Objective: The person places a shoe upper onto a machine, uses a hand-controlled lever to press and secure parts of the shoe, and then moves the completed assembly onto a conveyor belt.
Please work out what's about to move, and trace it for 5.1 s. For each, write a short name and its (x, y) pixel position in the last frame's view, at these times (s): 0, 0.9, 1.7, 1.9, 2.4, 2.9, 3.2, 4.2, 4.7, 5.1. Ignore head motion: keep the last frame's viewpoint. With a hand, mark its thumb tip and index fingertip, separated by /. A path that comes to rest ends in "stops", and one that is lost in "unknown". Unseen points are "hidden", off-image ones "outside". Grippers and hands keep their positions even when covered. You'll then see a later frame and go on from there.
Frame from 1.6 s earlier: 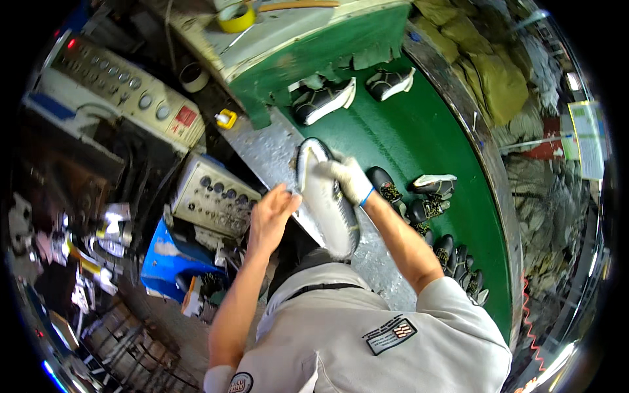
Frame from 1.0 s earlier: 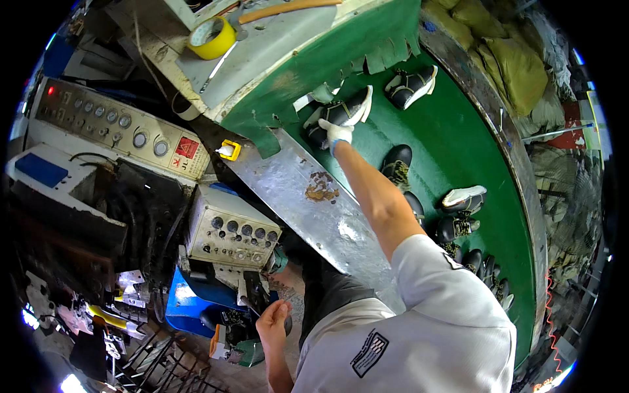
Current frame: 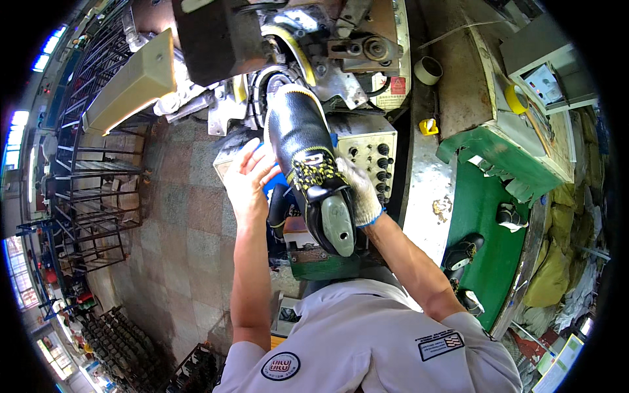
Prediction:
black shoe with yellow laces: (310, 167) (287, 143) (285, 144) (285, 141) (283, 145) (280, 161) stops
black shoe with yellow laces: (279, 208) (279, 208) (279, 208) (279, 208) (279, 208) (279, 208) (282, 210) (312, 284) (457, 268) (462, 298)
left hand: (271, 157)/(259, 142) (274, 149)/(297, 144) (265, 144)/(287, 141) (266, 142)/(286, 139) (269, 144)/(288, 139) (270, 189)/(266, 182) (294, 219)/(269, 209) (312, 278)/(311, 241) (459, 249)/(450, 244) (432, 248)/(424, 242)
right hand: (339, 158)/(321, 150) (321, 136)/(314, 131) (313, 137)/(305, 136) (314, 135)/(305, 136) (311, 136)/(301, 140) (359, 156)/(354, 148) (411, 210)/(407, 198) (302, 263)/(296, 225) (492, 243)/(484, 234) (488, 266)/(483, 272)

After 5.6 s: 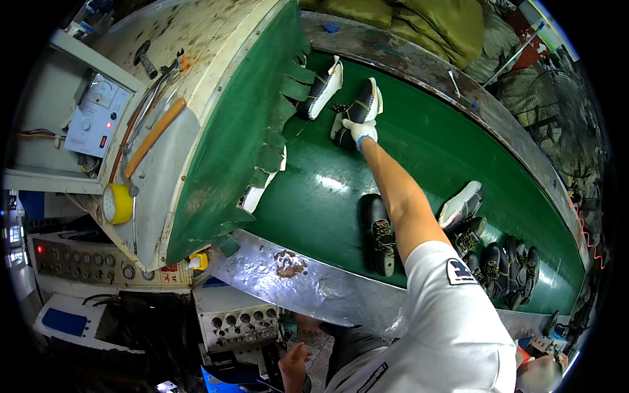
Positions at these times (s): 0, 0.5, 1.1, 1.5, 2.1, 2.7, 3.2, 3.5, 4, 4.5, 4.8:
black shoe with yellow laces: (358, 115) (283, 293) outside outside outside outside outside outside outside outside outside
left hand: (301, 345)/(300, 341) (232, 345)/(238, 332) outside outside outside/(203, 390) stops
right hand: (350, 120)/(372, 121) (316, 268)/(286, 277) outside/(212, 385) outside/(188, 385) outside/(186, 389) outside/(190, 390) (194, 392)/(200, 391) (194, 392)/(202, 392) (193, 389)/(198, 388) (194, 391)/(198, 388) outside

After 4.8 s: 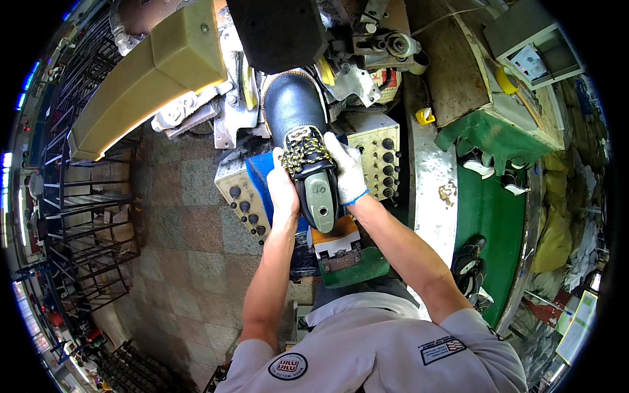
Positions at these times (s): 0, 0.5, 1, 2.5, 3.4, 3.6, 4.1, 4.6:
black shoe with yellow laces: (303, 149) (306, 164) (296, 163) (277, 148) (359, 208) (386, 215) (416, 230) (428, 243)
left hand: (275, 154)/(302, 150) (286, 157)/(303, 155) (263, 163)/(283, 157) (331, 172)/(296, 162) (344, 252)/(376, 233) (384, 237)/(383, 229) (493, 232)/(482, 213) (508, 238)/(501, 227)
right hand: (328, 136)/(316, 146) (327, 136)/(318, 148) (337, 143)/(325, 143) (425, 191)/(409, 182) (467, 199)/(414, 174) (478, 235)/(447, 200) (497, 256)/(488, 207) (500, 256)/(491, 216)

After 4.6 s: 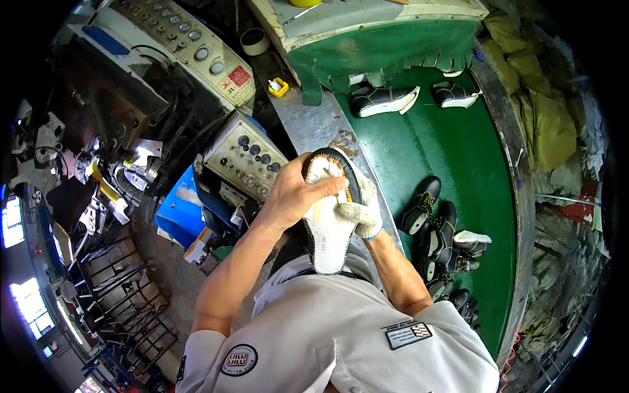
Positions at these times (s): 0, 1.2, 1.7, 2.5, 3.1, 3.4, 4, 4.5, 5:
black shoe with yellow laces: hidden (216, 212) (217, 214) (227, 224) (376, 221) (438, 241) (446, 230) stops
black shoe with yellow laces: (329, 209) (412, 194) stops
black shoe with yellow laces: (385, 100) (385, 100) (385, 100) (385, 100) (385, 100) (385, 100) (386, 115) (235, 175) (166, 208)
left hand: (340, 181)/(335, 169) (210, 248)/(203, 244) (225, 221)/(215, 212) (182, 214)/(193, 200) (355, 171)/(353, 174) (299, 195)/(297, 189) (266, 222)/(266, 218) (200, 169)/(208, 163) (152, 219)/(149, 214)
right hand: (340, 211)/(330, 160) (352, 196)/(359, 180) (336, 205)/(351, 188) (232, 190)/(227, 179) (390, 174)/(379, 174) (429, 173)/(440, 181) (376, 115)/(376, 118) (259, 165)/(245, 164) (167, 191)/(171, 185)

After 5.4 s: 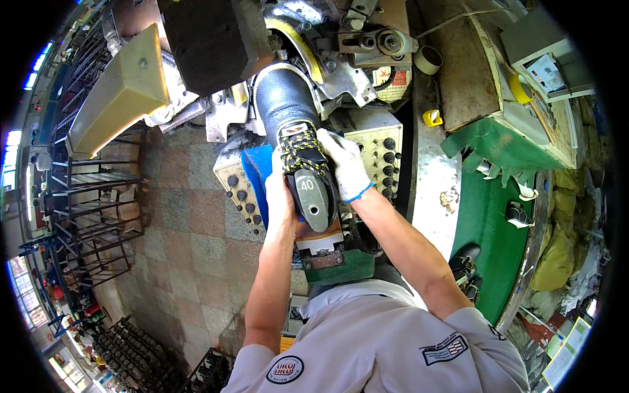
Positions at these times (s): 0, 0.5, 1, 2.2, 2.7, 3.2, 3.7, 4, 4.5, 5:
black shoe with yellow laces: (297, 145) (301, 150) (297, 150) (291, 155) (244, 167) (249, 158) (254, 150) (257, 145) hidden hidden
black shoe with yellow laces: (519, 215) (519, 215) (519, 215) (519, 215) (519, 215) (519, 228) (523, 223) (479, 207) (357, 216) (333, 206)
left hand: (274, 154)/(292, 147) (272, 153)/(298, 148) (268, 151)/(297, 148) (268, 183)/(257, 167) (261, 164)/(226, 155) (265, 158)/(235, 153) (253, 172)/(233, 165) (272, 192)/(261, 176) (310, 149)/(313, 149) (278, 119)/(286, 143)
right hand: (320, 132)/(309, 133) (322, 132)/(310, 140) (320, 136)/(308, 143) (423, 184)/(410, 173) (481, 243)/(477, 242) (513, 215)/(507, 222) (508, 244)/(501, 224) (465, 213)/(453, 201) (382, 200)/(362, 186) (369, 192)/(353, 181)

